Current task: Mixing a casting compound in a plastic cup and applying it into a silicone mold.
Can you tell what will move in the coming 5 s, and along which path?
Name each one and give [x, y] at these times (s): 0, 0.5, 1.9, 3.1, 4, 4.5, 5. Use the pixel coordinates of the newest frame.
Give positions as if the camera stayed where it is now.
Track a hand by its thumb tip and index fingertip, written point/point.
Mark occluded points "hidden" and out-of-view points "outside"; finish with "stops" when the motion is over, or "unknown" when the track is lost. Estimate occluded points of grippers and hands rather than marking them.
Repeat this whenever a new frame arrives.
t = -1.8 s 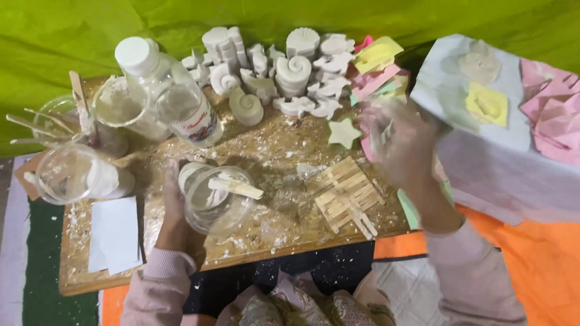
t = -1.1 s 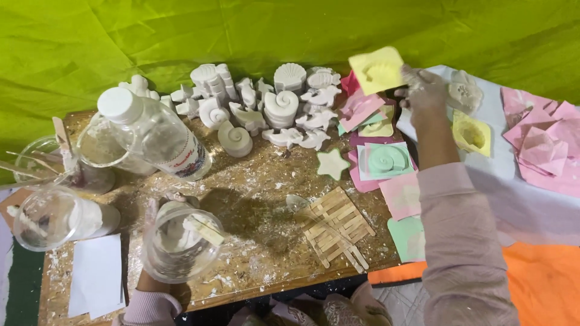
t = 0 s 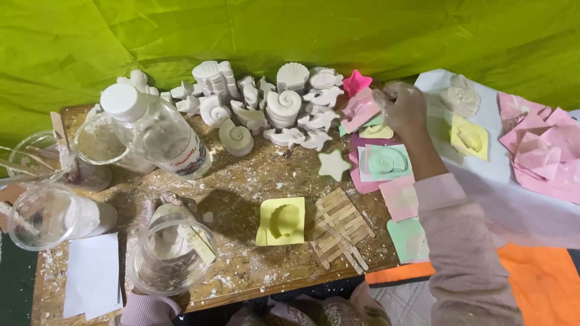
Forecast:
clear plastic mixing cup with plaster: [173, 251] [172, 249] [166, 259] [196, 222] [200, 237] [211, 237] [213, 228]
wooden stirring sticks: [198, 244] [198, 244] [198, 244] [198, 244] [200, 275] [232, 260] [233, 247]
pink silicone mold: [361, 109] [403, 75] [367, 94] hidden hidden hidden hidden
left hand: [151, 201]/[162, 200] [152, 201]/[164, 199] [148, 202]/[168, 205] [137, 206]/[180, 197] [147, 206]/[169, 202] [170, 201]/[181, 198] [173, 191]/[184, 190]
right hand: [376, 95]/[387, 97] [431, 73]/[427, 73] [395, 126]/[419, 100] [327, 181]/[334, 189] [230, 267]/[239, 251] [243, 241]/[246, 238] [249, 233]/[252, 227]

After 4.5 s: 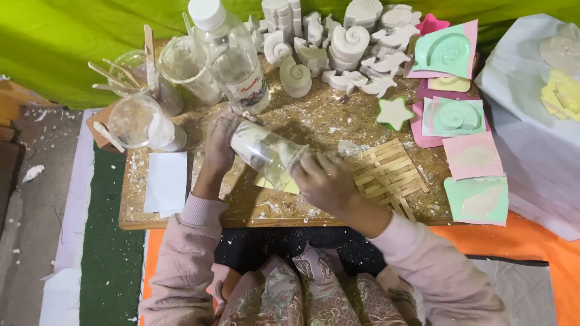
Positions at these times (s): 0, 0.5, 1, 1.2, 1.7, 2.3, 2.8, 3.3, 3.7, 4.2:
clear plastic mixing cup with plaster: [268, 154] [270, 147] [275, 148] [275, 147] [265, 145] [257, 142] [240, 155] [242, 161] [244, 162] [246, 167]
wooden stirring sticks: [292, 161] [292, 153] [296, 157] [295, 158] [294, 156] [305, 159] [313, 165] [300, 163] [371, 154] [381, 151]
left hand: [236, 113]/[245, 112] [239, 105]/[248, 107] [251, 104]/[260, 104] [246, 107]/[254, 107] [237, 104]/[248, 104] [222, 106]/[235, 104] [207, 118]/[221, 120] [219, 118]/[236, 122] [223, 122]/[237, 125] [227, 125]/[240, 127]
right hand: [298, 161]/[300, 160] [303, 157]/[306, 153] [302, 156]/[298, 164] [305, 162]/[306, 165] [316, 174]/[316, 172] [346, 176]/[343, 178] [327, 163]/[328, 160] [317, 157]/[313, 154] [403, 160]/[398, 152] [413, 165]/[408, 156]

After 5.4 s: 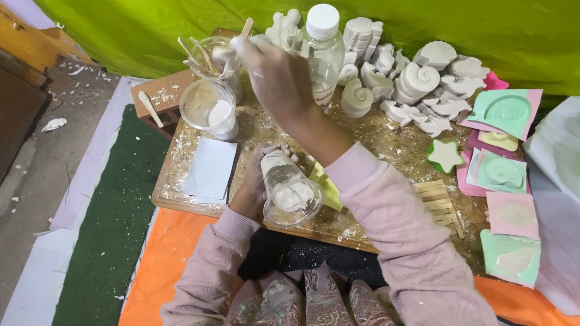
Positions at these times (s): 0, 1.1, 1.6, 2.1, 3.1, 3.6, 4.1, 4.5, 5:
clear plastic mixing cup with plaster: [289, 189] [301, 167] [309, 167] [326, 168] [329, 167] [330, 170] [333, 173] [328, 167] [320, 161]
wooden stirring sticks: [230, 54] [228, 74] stops
clear plastic spoon: [421, 193] [421, 193] [335, 177] [337, 180] [334, 176] [336, 183] [338, 188] [343, 192] [343, 193]
left hand: [272, 147]/[285, 152] [289, 119]/[302, 126] [297, 120]/[310, 127] [319, 120]/[319, 121] [325, 128]/[329, 131] [327, 138]/[333, 137] [333, 143]/[339, 144] [318, 133]/[323, 133] [305, 126]/[310, 123]
right hand: [241, 42]/[238, 44] [422, 216]/[429, 219] [351, 190]/[344, 191] [350, 179]/[348, 191] [364, 187]/[357, 196] [371, 208]/[363, 205] [368, 203]/[363, 208] [376, 210]/[374, 215] [377, 207]/[373, 212]

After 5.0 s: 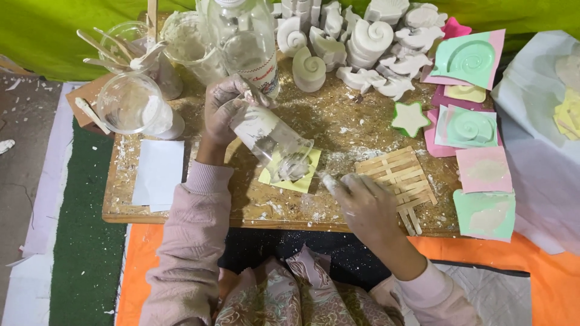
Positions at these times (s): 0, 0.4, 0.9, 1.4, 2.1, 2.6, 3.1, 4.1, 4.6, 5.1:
clear plastic spoon: [304, 171] [302, 164] [301, 158] [301, 154] [303, 153] [301, 153] [301, 151] [299, 141] hidden hidden
left hand: [245, 104]/[254, 100] [238, 101]/[248, 97] [230, 99]/[239, 97] [232, 100]/[243, 100] [230, 98]/[242, 99] [231, 98]/[243, 99] [230, 98]/[245, 100] [236, 88]/[246, 80] [247, 94]/[265, 101] [252, 92]/[268, 103]
right hand: [340, 181]/[337, 186] [338, 173]/[333, 174] [344, 160]/[329, 156] [335, 145]/[323, 150] [343, 144]/[337, 154] [323, 142]/[334, 151] [320, 138]/[322, 144] [335, 155]/[328, 141] [288, 150]/[288, 152] [289, 151]/[293, 156]

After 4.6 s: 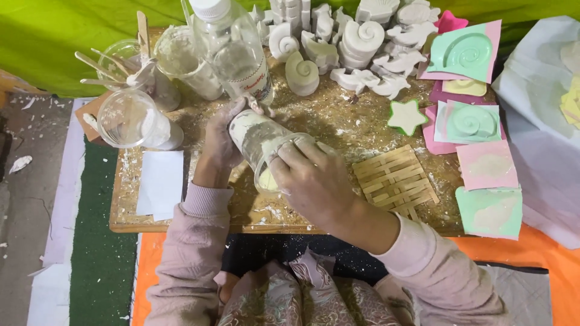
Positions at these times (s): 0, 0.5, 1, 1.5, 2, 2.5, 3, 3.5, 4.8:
clear plastic mixing cup with plaster: [268, 148] [270, 149] [272, 147] [272, 147] [272, 142] [272, 146] [274, 149] [276, 154] [277, 155]
clear plastic spoon: hidden hidden hidden [289, 151] [286, 150] [295, 152] [308, 163] [305, 169] [310, 170]
left hand: [240, 104]/[259, 110] [245, 102]/[262, 111] [246, 99]/[257, 104] [245, 100]/[251, 103] [241, 88]/[249, 102] [250, 95]/[257, 108] [256, 104]/[247, 72] [264, 113]/[264, 123] [260, 113]/[260, 124]
right hand: [283, 157]/[282, 159] [284, 158]/[288, 163] [290, 153]/[294, 162] [309, 152]/[309, 157] [302, 150]/[312, 162] [322, 157]/[318, 155] [335, 161]/[330, 161] [334, 171]/[325, 168] [334, 172]/[326, 169]

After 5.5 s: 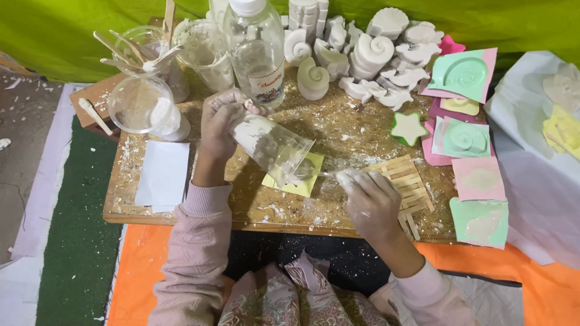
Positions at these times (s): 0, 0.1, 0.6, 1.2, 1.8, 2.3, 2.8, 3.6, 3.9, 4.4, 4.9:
clear plastic mixing cup with plaster: [272, 148] [270, 147] [268, 147] [267, 145] [265, 144] [265, 143] [263, 145] [262, 145] stops
clear plastic spoon: [319, 174] [317, 175] [314, 175] [313, 176] [317, 168] [314, 159] [314, 160] [318, 162] [316, 161] [315, 167] [313, 166]
left hand: [245, 103]/[253, 107] [241, 103]/[251, 106] [231, 100]/[248, 105] [230, 98]/[247, 102] [225, 99]/[243, 103] [224, 96]/[244, 102] [221, 98]/[240, 102] [220, 99]/[239, 102] stops
right hand: [354, 182]/[337, 175] [349, 183]/[334, 177] [350, 179]/[333, 176] [348, 177]/[333, 175] [355, 169]/[338, 166] [344, 157]/[329, 158] [341, 161]/[330, 161] [352, 167]/[340, 165] [350, 165]/[336, 163] [348, 163]/[337, 163] [344, 166]/[334, 166]

